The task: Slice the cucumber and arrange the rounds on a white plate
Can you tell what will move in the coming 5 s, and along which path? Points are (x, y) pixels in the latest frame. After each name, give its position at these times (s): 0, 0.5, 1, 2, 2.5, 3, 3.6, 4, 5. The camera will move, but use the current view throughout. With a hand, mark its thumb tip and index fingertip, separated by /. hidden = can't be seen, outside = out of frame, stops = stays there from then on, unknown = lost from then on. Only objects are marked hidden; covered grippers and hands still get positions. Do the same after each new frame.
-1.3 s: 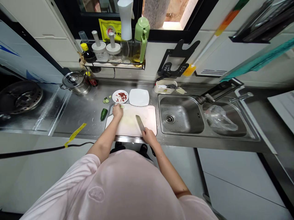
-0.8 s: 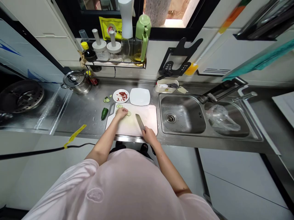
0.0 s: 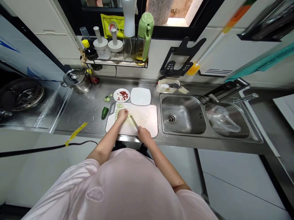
steel cleaver with black handle: (135, 123) (134, 123) (133, 122) (132, 120) (132, 120) (132, 120) (132, 120) (132, 121) (141, 124)

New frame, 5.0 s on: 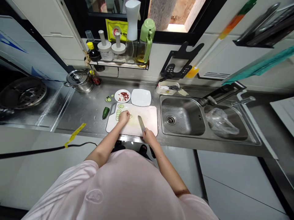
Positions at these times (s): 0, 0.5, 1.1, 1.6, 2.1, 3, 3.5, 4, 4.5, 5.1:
steel cleaver with black handle: (142, 124) (142, 124) (142, 124) (144, 122) (147, 122) (143, 124) (138, 123) (136, 123) (136, 123) (135, 120)
round cucumber slice: (130, 116) (123, 119) (118, 120) hidden hidden hidden hidden hidden hidden hidden
round cucumber slice: (122, 106) (122, 106) (122, 106) (122, 106) (122, 106) (128, 110) (131, 115) stops
left hand: (128, 115)/(129, 115) (122, 120)/(122, 119) (115, 121)/(115, 120) (119, 112)/(118, 110) (122, 107)/(119, 106) (126, 110)/(127, 109) (129, 113)/(130, 112) stops
right hand: (144, 132)/(144, 132) (145, 131)/(145, 132) (145, 131)/(144, 132) (147, 130)/(146, 130) (148, 129)/(148, 128) (146, 131)/(147, 129) (143, 131)/(143, 129) (143, 132)/(141, 130) (143, 133)/(140, 130) (141, 130)/(139, 127)

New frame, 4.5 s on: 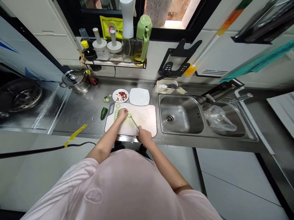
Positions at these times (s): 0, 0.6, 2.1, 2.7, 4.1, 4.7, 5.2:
steel cleaver with black handle: (135, 123) (133, 120) (134, 122) (133, 119) (137, 125) (141, 122) (139, 121)
round cucumber slice: (130, 116) (129, 115) (130, 116) (130, 116) (130, 115) (123, 121) (117, 123)
left hand: (127, 113)/(128, 112) (127, 113)/(128, 112) (127, 114)/(128, 112) (127, 114)/(128, 112) (128, 116)/(129, 114) (122, 120)/(121, 120) (115, 123)/(114, 122)

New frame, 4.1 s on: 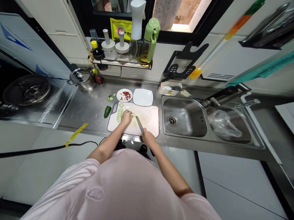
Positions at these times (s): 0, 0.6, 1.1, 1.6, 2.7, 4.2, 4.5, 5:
round cucumber slice: (133, 115) (126, 120) (119, 121) (119, 121) hidden hidden hidden hidden
round cucumber slice: (121, 105) (121, 105) (121, 105) (121, 105) hidden (132, 117) stops
left hand: (131, 115)/(132, 113) (125, 119)/(124, 119) (117, 122)/(117, 121) (120, 109)/(119, 106) unknown

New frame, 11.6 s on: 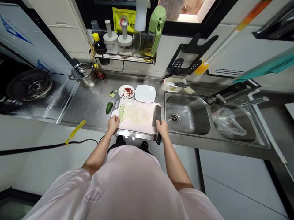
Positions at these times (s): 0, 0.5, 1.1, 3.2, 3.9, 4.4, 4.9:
white rectangular plate: (145, 94) (145, 94) (145, 94) (147, 95) (144, 103) (139, 112) (139, 113)
left hand: (119, 120)/(119, 119) (119, 120)/(119, 120) (118, 119)/(119, 118) (138, 100)/(137, 99) (134, 108)/(132, 107) (130, 119)/(127, 117) (130, 121)/(127, 120)

